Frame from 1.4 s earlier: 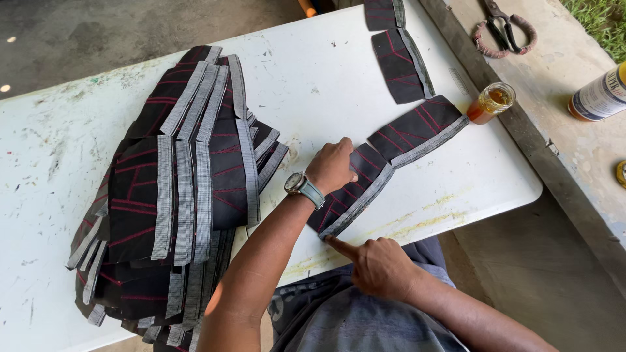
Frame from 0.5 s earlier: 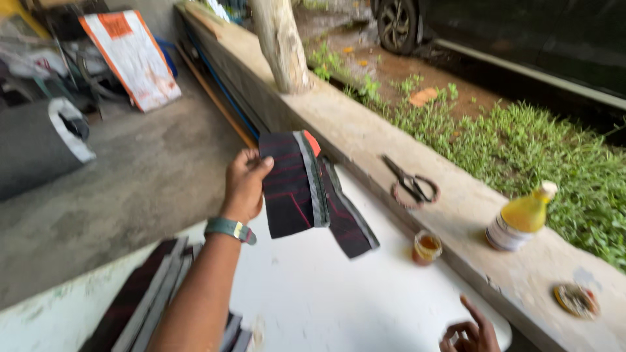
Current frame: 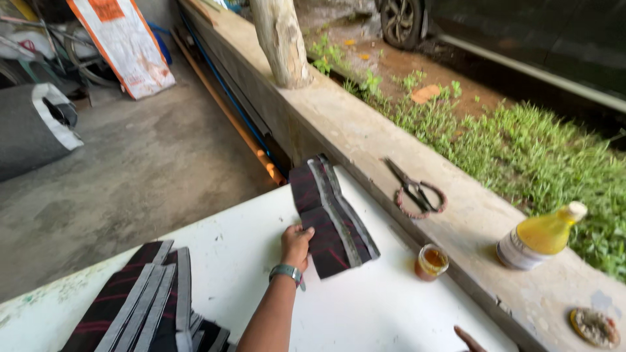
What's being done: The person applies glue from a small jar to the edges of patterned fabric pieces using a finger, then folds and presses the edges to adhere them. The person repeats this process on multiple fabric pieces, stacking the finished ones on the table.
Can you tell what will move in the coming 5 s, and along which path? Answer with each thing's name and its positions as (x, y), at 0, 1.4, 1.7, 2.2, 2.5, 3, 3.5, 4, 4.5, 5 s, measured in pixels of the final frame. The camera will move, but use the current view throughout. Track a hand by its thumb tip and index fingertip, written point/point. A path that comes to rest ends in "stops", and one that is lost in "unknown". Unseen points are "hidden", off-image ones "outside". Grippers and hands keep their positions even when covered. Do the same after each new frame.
left hand: (316, 220)/(310, 216) (206, 323)/(202, 324) outside outside outside/(344, 347) outside/(342, 347) outside/(344, 347) outside/(344, 344) stops

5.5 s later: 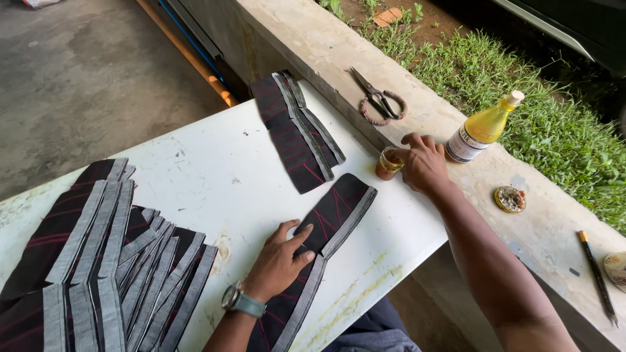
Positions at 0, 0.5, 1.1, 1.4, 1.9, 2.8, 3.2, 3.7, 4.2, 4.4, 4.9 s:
black fabric piece with red lines and grey edge: (311, 256) (309, 252) (310, 250) (311, 248) (312, 245) (320, 235) (318, 235) (321, 232) stops
left hand: (312, 256)/(309, 227) (286, 285)/(292, 247) (285, 292)/(295, 255) (287, 287)/(296, 252) (289, 285)/(297, 250) (297, 275)/(303, 242) (295, 285)/(305, 240) (297, 283)/(306, 239) stops
right hand: (409, 164)/(391, 159) (421, 183)/(402, 170) (359, 304)/(325, 258) (355, 313)/(323, 265) outside/(307, 306) (402, 171)/(396, 155) (363, 308)/(329, 253) (349, 351)/(311, 299) (336, 341)/(304, 312) (333, 345)/(298, 318) (342, 310)/(315, 291)

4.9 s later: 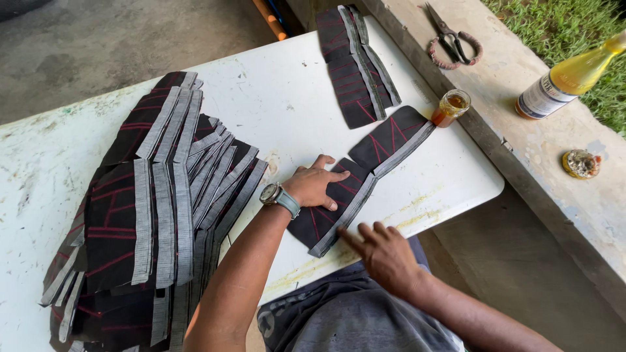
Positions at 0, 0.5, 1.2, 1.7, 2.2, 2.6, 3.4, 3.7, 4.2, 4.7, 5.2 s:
black fabric piece with red lines and grey edge: (363, 171) (363, 171) (363, 172) (364, 172) (364, 171) (362, 170) (364, 169) (362, 174) (360, 175) (316, 12) (331, 65)
left hand: (333, 212)/(347, 175) (332, 213)/(346, 176) (333, 213)/(348, 176) (337, 212)/(351, 175) (335, 213)/(348, 176) (332, 214)/(346, 177) (331, 209)/(322, 179) (324, 212)/(319, 182) (327, 201)/(331, 189) outside (317, 91)/(311, 85)
right hand: (371, 244)/(347, 223) (465, 127)/(463, 106) (374, 283)/(346, 229) (362, 275)/(331, 247) (379, 242)/(352, 218) (399, 205)/(376, 174) (421, 178)/(405, 151) (427, 162)/(414, 138) (432, 148)/(438, 124) (430, 162)/(449, 139) (427, 164)/(440, 146)

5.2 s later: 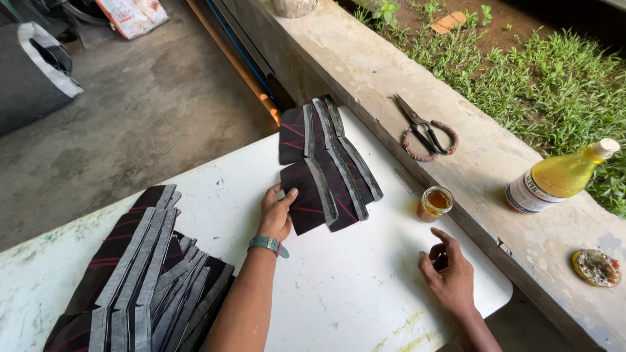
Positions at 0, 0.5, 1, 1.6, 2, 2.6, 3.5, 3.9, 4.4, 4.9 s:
black fabric piece with red lines and grey edge: hidden hidden (210, 321) outside (318, 317) (331, 321) (331, 314) (332, 315) (334, 311) (337, 301)
left hand: (297, 186)/(291, 178) (317, 188)/(298, 173) (234, 308)/(209, 281) (310, 332)/(307, 337) (380, 318)/(372, 296) (348, 316)/(350, 287) (341, 312)/(347, 285) (342, 313)/(348, 284) (346, 309)/(351, 281) (330, 330)/(335, 291)
right hand: (423, 255)/(435, 231) (421, 254)/(433, 232) (419, 258)/(428, 235) (399, 283)/(402, 256) (462, 200)/(440, 189) (480, 222)/(446, 201) (419, 292)/(405, 238) (407, 322)/(391, 259) (441, 242)/(433, 223) (460, 204)/(439, 195)

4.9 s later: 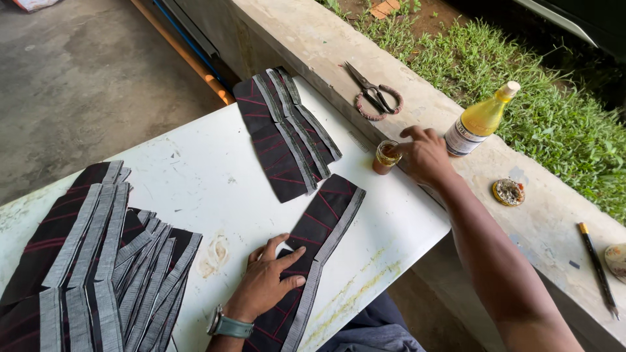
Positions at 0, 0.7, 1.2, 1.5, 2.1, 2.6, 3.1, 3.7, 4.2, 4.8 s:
black fabric piece with red lines and grey edge: (307, 258) (304, 256) (306, 255) (304, 254) (309, 245) (309, 244) (310, 236) (311, 235) (311, 233) (315, 230)
right hand: (407, 160)/(389, 155) (370, 275)/(342, 222) (357, 293)/(329, 253) (391, 195)/(387, 175) (417, 162)/(390, 156) (424, 174)/(400, 160) (364, 290)/(325, 244) (354, 295)/(320, 252) (347, 278)/(336, 255) (394, 180)/(387, 159)

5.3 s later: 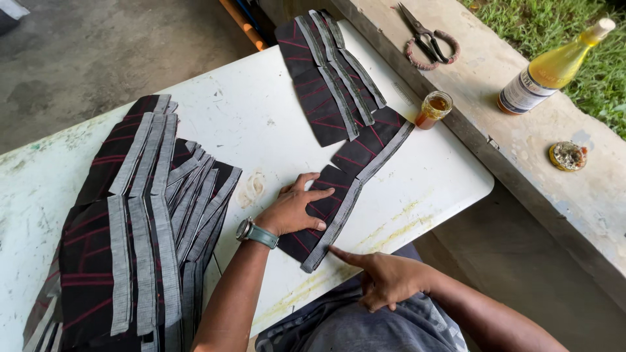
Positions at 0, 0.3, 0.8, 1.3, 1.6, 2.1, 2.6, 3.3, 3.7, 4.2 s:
left hand: (323, 231)/(332, 192) (324, 226)/(333, 191) (326, 224)/(323, 181) (326, 220)/(307, 187) (319, 219)/(306, 183) (308, 224)/(296, 196) (308, 224)/(298, 194) (307, 226)/(297, 195) (308, 228)/(297, 195) (314, 225)/(307, 186)
right hand: (370, 295)/(336, 235) (364, 302)/(330, 240) (350, 283)/(312, 249) (352, 279)/(322, 251) (370, 250)/(350, 218) (411, 165)/(394, 143) (398, 174)/(387, 155) (438, 129)/(426, 111) (415, 180)/(404, 133) (399, 204)/(383, 154)

